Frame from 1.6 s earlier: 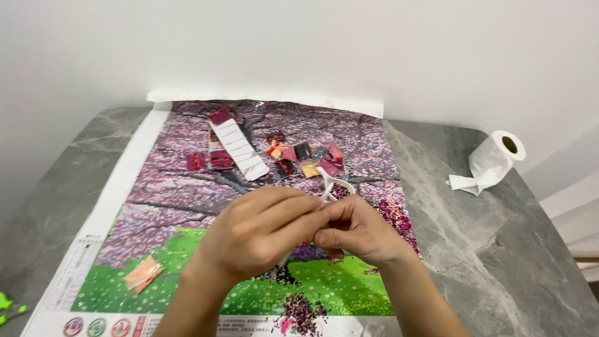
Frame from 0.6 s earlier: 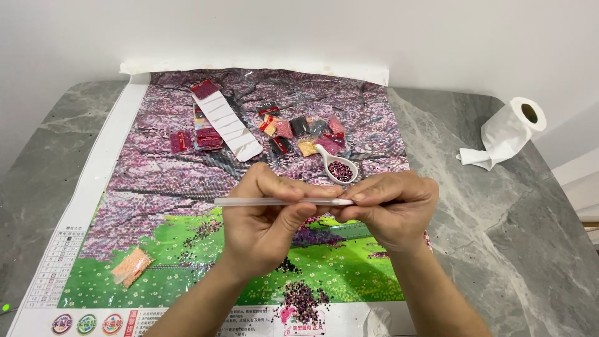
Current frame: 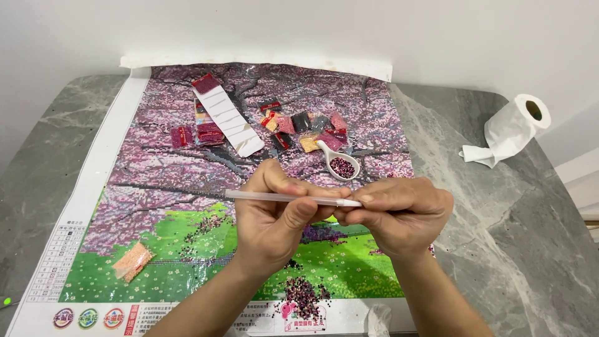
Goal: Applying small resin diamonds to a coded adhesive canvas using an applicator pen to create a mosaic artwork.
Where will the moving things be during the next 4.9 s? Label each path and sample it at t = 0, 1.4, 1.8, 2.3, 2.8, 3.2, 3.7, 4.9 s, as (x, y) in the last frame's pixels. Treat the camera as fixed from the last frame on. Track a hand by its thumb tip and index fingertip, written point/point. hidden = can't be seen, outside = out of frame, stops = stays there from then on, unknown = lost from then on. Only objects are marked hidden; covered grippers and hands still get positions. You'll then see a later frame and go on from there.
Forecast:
translucent white applicator pen: (293, 198) (309, 191) (303, 203) (304, 216) (295, 198) (298, 203) (279, 193) (333, 261)
left hand: (310, 202)/(296, 194) (312, 196)/(309, 184) (317, 212)/(303, 207) (317, 221)/(304, 234) (304, 205)/(287, 199) (304, 207)/(292, 197) (299, 201)/(298, 197) (338, 275)/(328, 275)
right hand: (352, 223)/(363, 201) (352, 232)/(370, 213) (353, 234)/(383, 215) (360, 231)/(395, 208) (384, 215)/(396, 190) (362, 225)/(400, 179) (365, 199)/(361, 191) (337, 212)/(332, 208)

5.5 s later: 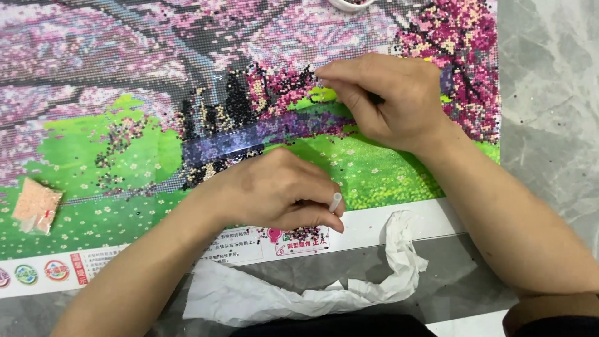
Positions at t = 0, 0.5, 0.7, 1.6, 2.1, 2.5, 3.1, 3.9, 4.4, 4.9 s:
translucent white applicator pen: (334, 204) (336, 203) (320, 178) (251, 87) (289, 106) (296, 109) (284, 98) (211, 47) (227, 56) (207, 48)
left hand: (342, 232)/(334, 220) (342, 234)/(334, 222) (341, 223)/(341, 209) (294, 100)/(293, 99) (322, 116)/(319, 105) (327, 119)/(322, 111) (321, 107)/(316, 95) (209, 35)/(223, 49) (230, 49)/(245, 56) (211, 42)/(228, 49)
right hand: (333, 78)/(320, 74) (333, 79)/(321, 74) (332, 80)/(321, 73) (353, 63)/(343, 59) (355, 46)/(349, 41) (357, 44)/(350, 39) (356, 43)/(348, 39) (352, 50)/(344, 43) (326, 100)/(315, 98) (331, 89)/(325, 81)

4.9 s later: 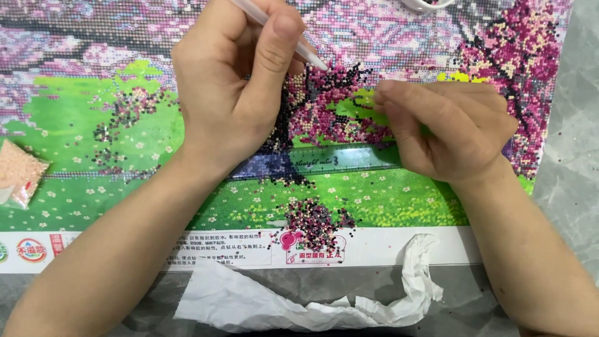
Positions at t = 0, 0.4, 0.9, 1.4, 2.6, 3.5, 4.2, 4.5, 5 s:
translucent white applicator pen: (276, 26) (281, 23) (288, 24) (285, 25) (300, 38) (289, 26) (266, 9) (270, 14) (295, 65)
left hand: (287, 20)/(296, 31) (312, 30)/(305, 35) (319, 41)/(312, 46) (322, 42)/(315, 47) (330, 44)/(324, 49) (321, 33)/(317, 34) (302, 22)/(305, 22) (306, 25)/(307, 23) (344, 89)/(345, 85)
right hand: (388, 95)/(387, 86) (401, 74)/(393, 65) (400, 70)/(388, 70) (402, 69)/(388, 70) (392, 69)/(379, 70) (381, 68)/(370, 63) (385, 72)/(331, 56) (385, 72)/(329, 56) (372, 90)/(405, 68)

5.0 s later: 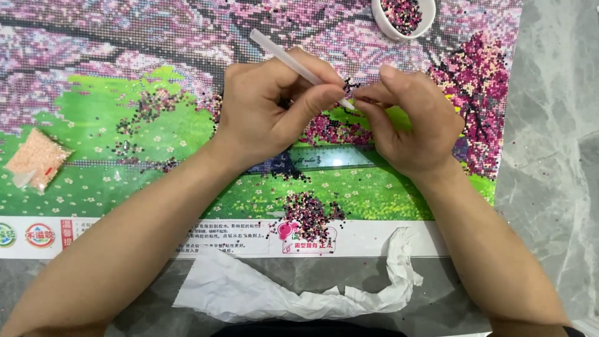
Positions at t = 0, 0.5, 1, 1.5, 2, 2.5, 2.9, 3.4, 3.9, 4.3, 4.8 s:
translucent white applicator pen: (302, 70) (349, 184) (349, 186) (349, 191) (339, 151) (304, 92) (266, 51) (288, 90) (293, 98) (291, 94) (258, 35)
left hand: (339, 89)/(339, 88) (355, 211)/(340, 206) (352, 213)/(330, 206) (351, 215)/(321, 203) (357, 189)/(350, 188) (330, 131)/(334, 138) (302, 93)/(291, 88) (312, 125)/(301, 121) (314, 128)/(306, 122) (315, 124)/(307, 120) (269, 24)/(264, 27)
right hand: (360, 97)/(384, 77) (369, 91)/(378, 71) (368, 90)/(373, 72) (366, 89)/(368, 74) (364, 92)/(368, 76) (361, 94)/(363, 82) (354, 99)/(357, 93) stops

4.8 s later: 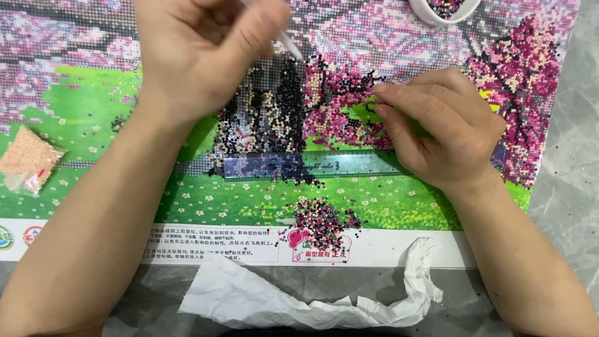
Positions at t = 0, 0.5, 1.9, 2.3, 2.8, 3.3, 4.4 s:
translucent white applicator pen: (270, 23) (266, 6) (312, 20) (315, 23) (305, 15) outside (276, 14)
left hand: (283, 10)/(277, 13) (288, 2)/(279, 12) (348, 43)/(310, 60) (347, 45)/(316, 59) (340, 48)/(324, 48) (323, 27)/(322, 23) (315, 37)/(315, 36)
right hand: (378, 98)/(381, 90) (378, 99)/(380, 91) (405, 63)/(413, 54) (404, 65)/(410, 53) (400, 65)/(405, 50) (397, 74)/(404, 52) (384, 91)/(390, 64)

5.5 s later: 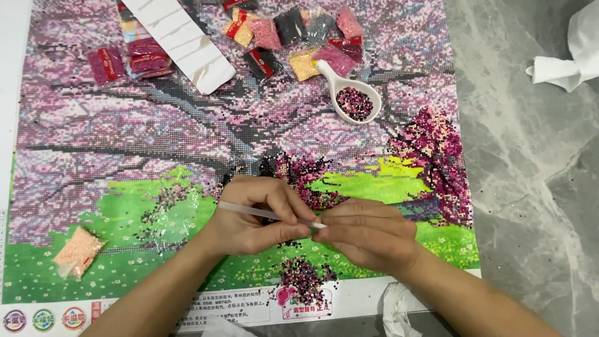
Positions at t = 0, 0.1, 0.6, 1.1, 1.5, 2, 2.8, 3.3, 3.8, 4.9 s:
translucent white applicator pen: (271, 215) (271, 215) (274, 214) (242, 172) (239, 170) (241, 169) (256, 183) (273, 203) (274, 201) (264, 191)
left hand: (307, 232)/(292, 228) (307, 232)/(290, 228) (307, 236)/(296, 227) (268, 180)/(256, 174) (266, 179)/(254, 174) (269, 178)/(257, 171) (288, 192)/(276, 191) (304, 222)/(293, 213) (304, 221)/(295, 212) (298, 205)/(283, 201)
right hand: (313, 240)/(317, 233) (311, 241)/(319, 230) (314, 237)/(326, 229) (315, 188)/(322, 181) (321, 179)/(327, 165) (314, 190)/(321, 177) (323, 211)/(329, 199) (309, 235)/(324, 222) (313, 227)/(326, 219) (320, 203)/(335, 195)

